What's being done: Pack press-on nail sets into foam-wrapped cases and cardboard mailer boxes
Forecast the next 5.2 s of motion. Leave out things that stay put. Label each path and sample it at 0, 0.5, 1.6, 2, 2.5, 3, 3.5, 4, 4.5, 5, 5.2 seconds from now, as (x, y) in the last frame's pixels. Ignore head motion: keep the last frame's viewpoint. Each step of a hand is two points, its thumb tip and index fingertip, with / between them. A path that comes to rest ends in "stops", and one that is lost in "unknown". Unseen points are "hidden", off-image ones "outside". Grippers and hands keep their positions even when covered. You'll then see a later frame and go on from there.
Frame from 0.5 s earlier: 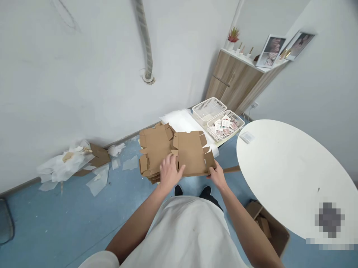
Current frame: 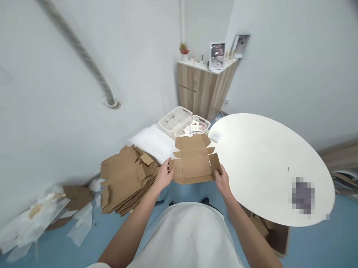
brown cardboard mailer box: (195, 160) (242, 170) (247, 167) (246, 167) (250, 162) (246, 162) (239, 168) (237, 167) (235, 168) stops
left hand: (172, 170)/(172, 158) (219, 163)/(219, 155) (227, 179)/(233, 173) (228, 173)/(232, 172) (235, 172)/(243, 162) (231, 172)/(242, 157) (224, 177)/(237, 164) (214, 164)/(219, 152) (219, 164)/(226, 159) (219, 165)/(218, 161) (219, 166)/(218, 165)
right hand: (216, 170)/(215, 161) (265, 190)/(259, 191) (262, 195)/(275, 198) (266, 175)/(272, 177) (267, 167)/(265, 166) (264, 169)/(263, 172) (236, 184)/(249, 170) (235, 188)/(246, 172) (234, 188)/(243, 172) (231, 191)/(240, 171) (228, 192)/(239, 172)

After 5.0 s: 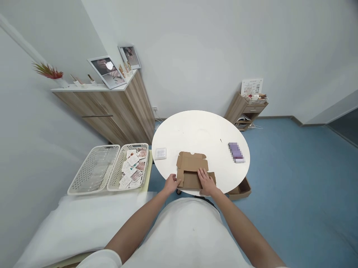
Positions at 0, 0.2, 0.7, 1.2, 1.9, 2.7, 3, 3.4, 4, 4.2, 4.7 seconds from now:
brown cardboard mailer box: (192, 172) (192, 172) (192, 173) (194, 172) (198, 168) (204, 165) (207, 162) (207, 159) (206, 151) stops
left hand: (179, 180)/(177, 176) (180, 181)/(179, 180) (179, 184)/(179, 179) (188, 188)/(183, 168) (192, 188)/(188, 165) (202, 185)/(194, 165) (204, 181)/(197, 162) (207, 180)/(193, 162) (202, 169)/(196, 161) (201, 171)/(194, 161) (195, 179)/(192, 174)
right hand: (202, 193)/(197, 170) (201, 197)/(197, 171) (201, 195)/(197, 170) (203, 194)/(198, 170) (217, 178)/(224, 173) (216, 175)/(215, 173) (219, 172)/(217, 170) (218, 170)/(218, 167) (216, 165)/(217, 160) (215, 167)/(217, 161) (209, 180)/(212, 168)

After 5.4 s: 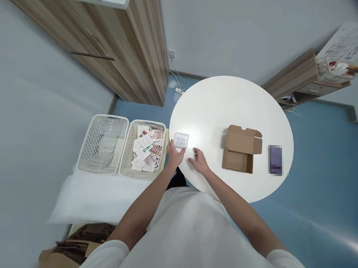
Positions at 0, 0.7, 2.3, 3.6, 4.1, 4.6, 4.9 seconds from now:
brown cardboard mailer box: (241, 150) (241, 150) (240, 152) (223, 160) (225, 158) (224, 169) (222, 177)
small foam-wrapped nail case: (181, 140) (187, 146) (217, 161) (217, 161) (217, 161) hidden hidden
left hand: (183, 149)/(172, 140) (182, 149)/(181, 144) (229, 168)/(224, 160) (206, 151)/(202, 149) (210, 142)/(209, 145) (204, 160)/(209, 157) (212, 178)/(208, 165)
right hand: (190, 159)/(194, 149) (191, 155)/(191, 148) (247, 169)/(244, 161) (253, 158)/(244, 156) (248, 145)/(237, 150) (256, 167)/(236, 162) (241, 187)/(231, 174)

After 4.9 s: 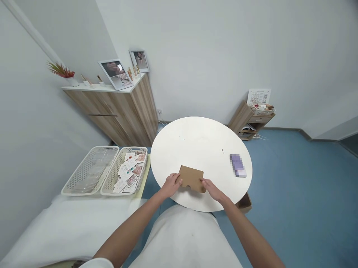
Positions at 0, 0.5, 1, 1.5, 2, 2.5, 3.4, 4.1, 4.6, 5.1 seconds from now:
brown cardboard mailer box: (191, 179) (190, 182) (192, 184) (193, 181) (194, 181) (193, 181) (200, 189) (209, 188) (272, 200) (288, 184)
left hand: (182, 180)/(181, 174) (183, 187)/(183, 185) (184, 197)/(182, 180) (184, 179)/(183, 172) (184, 179)/(184, 170) (182, 176)/(181, 174) (198, 200)/(195, 186) (199, 190)/(195, 184) (252, 201)/(242, 195) (271, 197)/(258, 189)
right hand: (204, 182)/(200, 178) (199, 191)/(201, 184) (199, 198)/(202, 184) (208, 178)/(205, 176) (207, 176)/(204, 180) (206, 179)/(204, 180) (212, 199)/(215, 188) (218, 196)/(217, 185) (267, 210)/(265, 204) (282, 204)/(286, 199)

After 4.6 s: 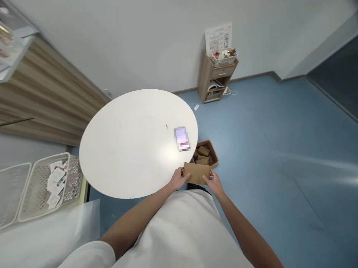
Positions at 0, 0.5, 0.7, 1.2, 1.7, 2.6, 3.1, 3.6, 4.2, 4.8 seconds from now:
brown cardboard mailer box: (197, 173) (214, 152) (214, 152) hidden hidden hidden hidden hidden hidden hidden
card of purple press-on nails: hidden hidden hidden hidden hidden hidden (59, 178) (49, 189) (33, 198) (20, 236)
left hand: (189, 174)/(185, 168) (209, 163)/(203, 157) (202, 169)/(198, 164) (142, 189)/(142, 183) (75, 259)/(81, 244) (47, 194)/(51, 191) (62, 184)/(59, 180) (52, 194)/(52, 187) (27, 206)/(33, 203) (10, 245)/(17, 242)
right hand: (205, 177)/(209, 168) (220, 166)/(228, 158) (211, 170)/(218, 160) (163, 176)/(166, 161) (95, 213)/(105, 193) (46, 179)/(56, 175) (57, 182)/(65, 177) (49, 193)/(53, 189) (33, 194)/(37, 195) (25, 229)/(37, 217)

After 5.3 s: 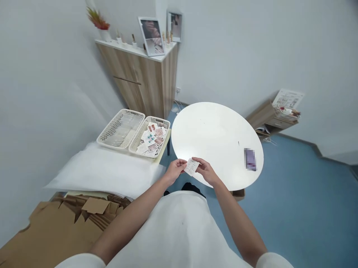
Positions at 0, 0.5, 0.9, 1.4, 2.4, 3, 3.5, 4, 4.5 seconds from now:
card of purple press-on nails: (191, 167) (216, 162) (220, 163) (221, 158) (205, 155) (185, 152) (182, 150) (182, 149) (181, 146)
left hand: (188, 164)/(187, 165) (207, 158)/(207, 161) (219, 162)/(215, 162) (219, 158)/(213, 157) (205, 160)/(203, 148) (183, 155)/(183, 147) (180, 155)/(179, 147) (178, 157)/(179, 152) (178, 154)/(179, 149)
right hand: (195, 168)/(192, 159) (218, 163)/(213, 157) (220, 160)/(216, 155) (225, 165)/(225, 153) (209, 161)/(210, 151) (188, 157)/(190, 148) (185, 155)/(187, 146) (184, 161)/(186, 152) (182, 159)/(182, 149)

